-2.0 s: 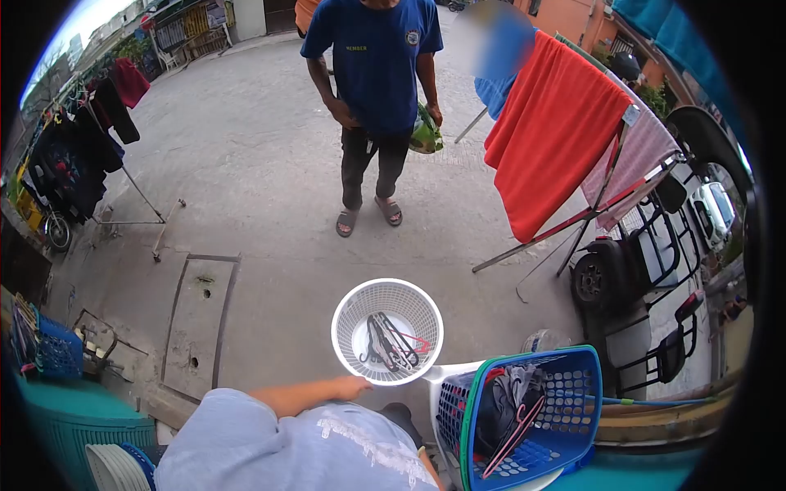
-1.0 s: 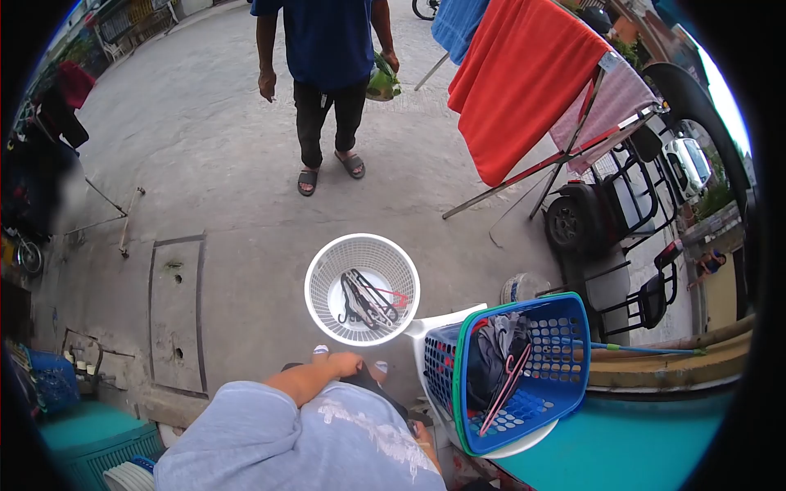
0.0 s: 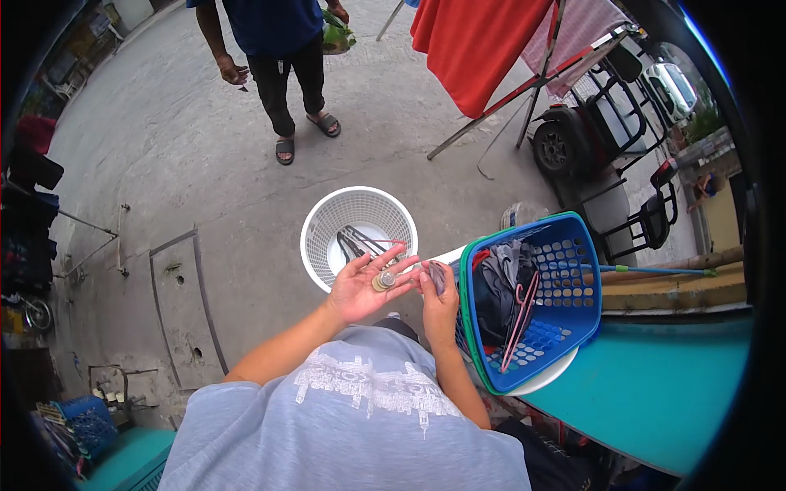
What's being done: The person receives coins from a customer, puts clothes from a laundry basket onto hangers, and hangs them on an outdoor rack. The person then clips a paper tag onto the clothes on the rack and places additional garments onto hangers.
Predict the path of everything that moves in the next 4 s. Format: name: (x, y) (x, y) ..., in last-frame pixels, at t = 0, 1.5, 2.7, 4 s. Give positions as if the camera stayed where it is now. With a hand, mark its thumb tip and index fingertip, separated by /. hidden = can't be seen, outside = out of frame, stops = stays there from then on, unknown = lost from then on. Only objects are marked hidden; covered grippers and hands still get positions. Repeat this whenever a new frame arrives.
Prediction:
handful of coins: (383, 281) (400, 278) (276, 113) hidden
folded purple banknotes: (436, 277) (452, 273) hidden hidden
left hand: (368, 250)/(405, 247) (371, 243)/(416, 255) (287, 82)/(292, 81) (293, 281)/(293, 276)
right hand: (422, 274)/(423, 266) (433, 272)/(437, 263) (434, 392)/(434, 383) (419, 352)/(422, 345)

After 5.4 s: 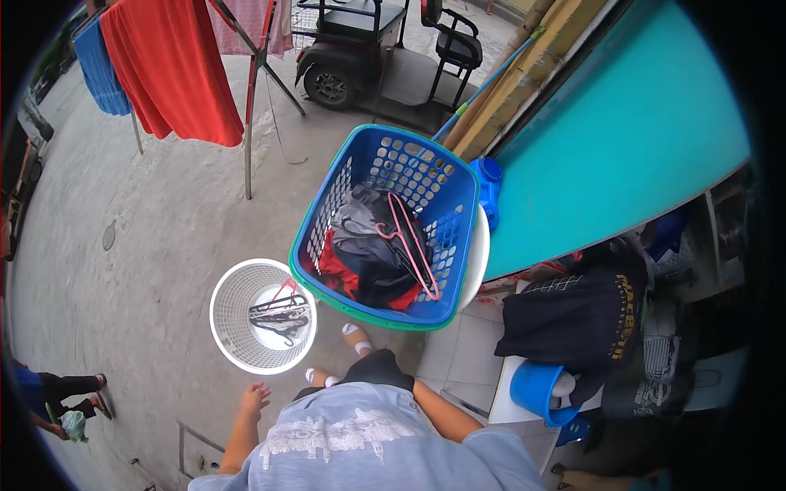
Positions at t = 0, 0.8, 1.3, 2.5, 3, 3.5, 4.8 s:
pink plastic hanger: (410, 243) (405, 227) (435, 217) (436, 179) (439, 36) hidden hidden
black and gray ombre T-shirt: (372, 245) (372, 245) (372, 245) (320, 201) (389, 135) outside (539, 79)
left hand: (263, 390)/(262, 383) (301, 247)/(307, 238) (405, 263)/(403, 256) (262, 148)/(280, 136) (388, 21)/(414, 20) (368, 50)/(367, 43) (577, 2)/outside
right hand: (381, 376)/(379, 368) (402, 264)/(405, 233) (447, 241)/(443, 208) (451, 211)/(452, 206) (410, 125)/(415, 94) unknown

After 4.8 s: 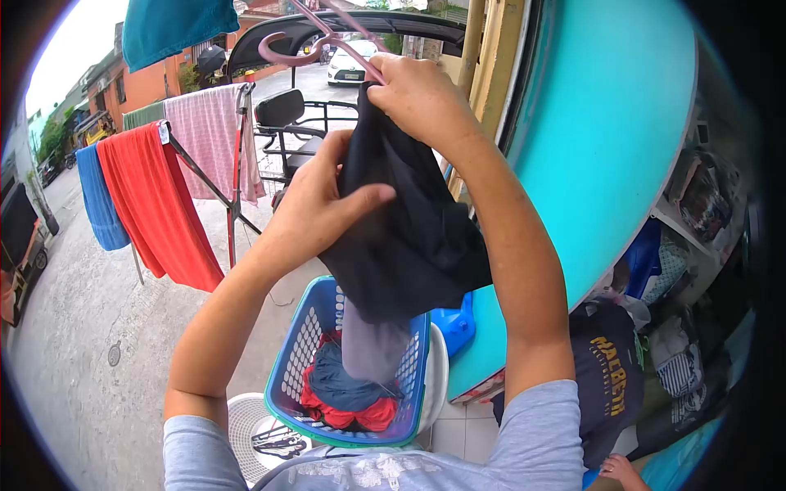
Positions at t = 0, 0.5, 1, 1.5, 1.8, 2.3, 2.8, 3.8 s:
pink plastic hanger: (338, 37) (404, 88) (440, 154) (580, 302) hidden outside outside outside
black and gray ombre T-shirt: (395, 233) (367, 236) (413, 273) (453, 374) outside outside outside outside
navy T-shirt with yellow lettering: (604, 374) (604, 374) (604, 374) (604, 374) (604, 374) (604, 374) outside outside
green plastic hanger: hidden hidden hidden (674, 375) (674, 375) (674, 375) (627, 486) hidden
left hand: (366, 172)/(354, 141) (343, 144)/(329, 132) (353, 256)/(356, 246) (420, 416)/(434, 360) outside outside outside outside
right hand: (380, 86)/(388, 77) (415, 127)/(424, 129) (426, 179)/(424, 179) (556, 299)/(554, 310) (655, 472)/(651, 469) outside unknown

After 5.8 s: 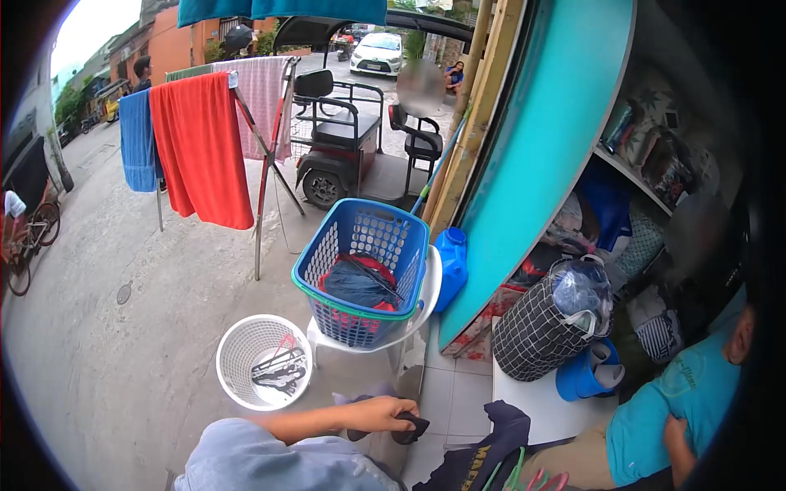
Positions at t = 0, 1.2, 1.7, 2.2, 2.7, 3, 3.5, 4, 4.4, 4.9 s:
pink plastic hanger: hidden (442, 148) (335, 220) (313, 207) (220, 238) (201, 247) (187, 252) (177, 233) (150, 272) (138, 261)
black and gray ombre T-shirt: hidden (237, 329) (275, 285) (239, 288) (171, 310) (153, 325) (169, 319) (187, 322) (181, 314) (167, 283)
navy T-shirt with yellow lettering: hidden (446, 262) (403, 249) (383, 240) stops
green plastic hanger: hidden (461, 177) (366, 219) (363, 250) stops

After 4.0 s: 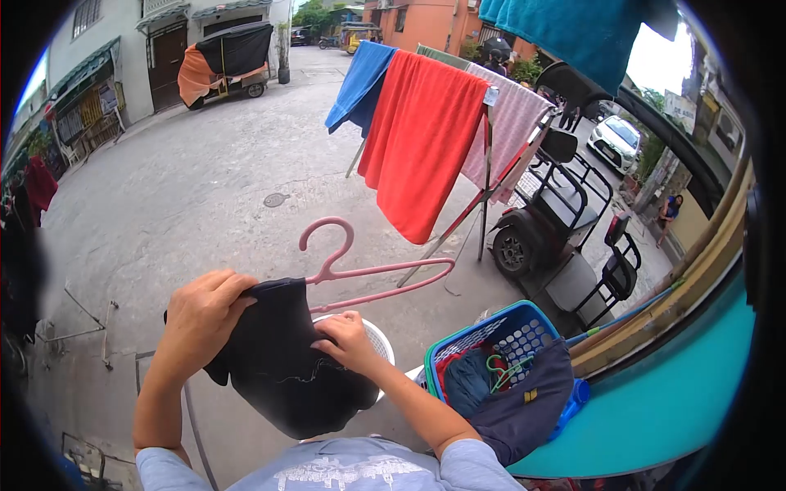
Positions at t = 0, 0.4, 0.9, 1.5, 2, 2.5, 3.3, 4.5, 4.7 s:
pink plastic hanger: (334, 280) (277, 280) (266, 265) (697, 415) hidden hidden (502, 384) (624, 391) (620, 386)
black and gray ombre T-shirt: (282, 362) (282, 352) (280, 315) (452, 341) (619, 471) (636, 484) (535, 407) (630, 367) (626, 362)
navy T-shirt with yellow lettering: (528, 405) (528, 405) (528, 405) (528, 405) (528, 405) (528, 405) (528, 405) (590, 402) (589, 396)
green plastic hanger: (506, 369) (506, 369) (506, 369) (506, 369) (506, 369) (506, 369) (506, 369) (621, 379) (617, 375)
left hand: (247, 300)/(248, 286) (206, 308)/(207, 296) (199, 295)/(205, 280) (304, 70)/(316, 39) (534, 273)/(544, 262) (481, 298)/(487, 295) (403, 332)/(408, 329) (488, 390)/(494, 385) (493, 400)/(500, 394)
right hand: (315, 345)/(321, 328) (371, 308)/(384, 299) (408, 259)/(418, 254) (720, 238)/(704, 204) unknown

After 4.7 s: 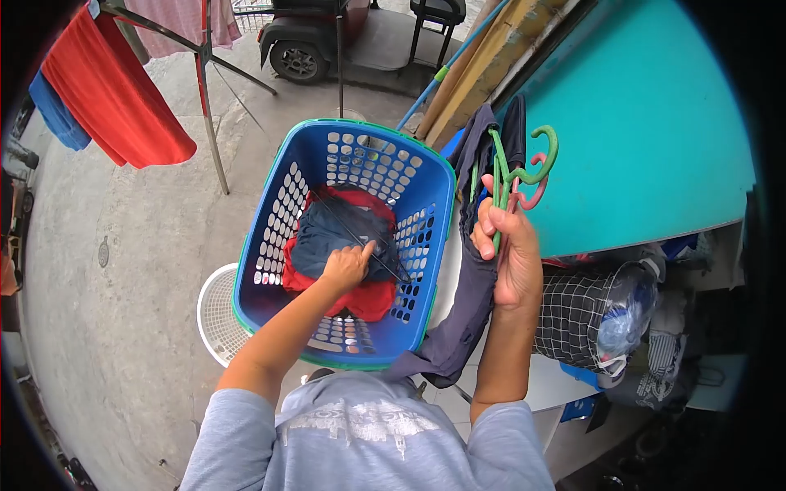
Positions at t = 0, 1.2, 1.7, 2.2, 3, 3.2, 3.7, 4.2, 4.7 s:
pink plastic hanger: (528, 190) (330, 238) (318, 295) (318, 295) (318, 295) (318, 295) hidden hidden hidden
black and gray ombre T-shirt: (513, 133) (404, 219) (243, 461) stops
navy T-shirt with yellow lettering: (464, 270) (357, 392) hidden hidden hidden hidden hidden hidden hidden
green plastic hanger: (508, 174) (329, 231) (318, 284) (318, 284) (318, 284) (318, 284) hidden hidden hidden
dark teal garment: (341, 236) (107, 297) (130, 360) (149, 405) (197, 434) (175, 448) (171, 410) (127, 413) (143, 443)
black plastic hanger: (366, 243) (52, 319) (82, 395) (99, 461) (121, 391) (139, 391) (65, 398) hidden hidden
left hand: (364, 264)/(367, 250) (19, 326)/(22, 310) (62, 404)/(60, 393) (100, 462)/(96, 455) (139, 482)/(133, 474) outside/(121, 485) outside outside outside
right hand: (497, 209)/(488, 181) (328, 245)/(331, 235) unknown

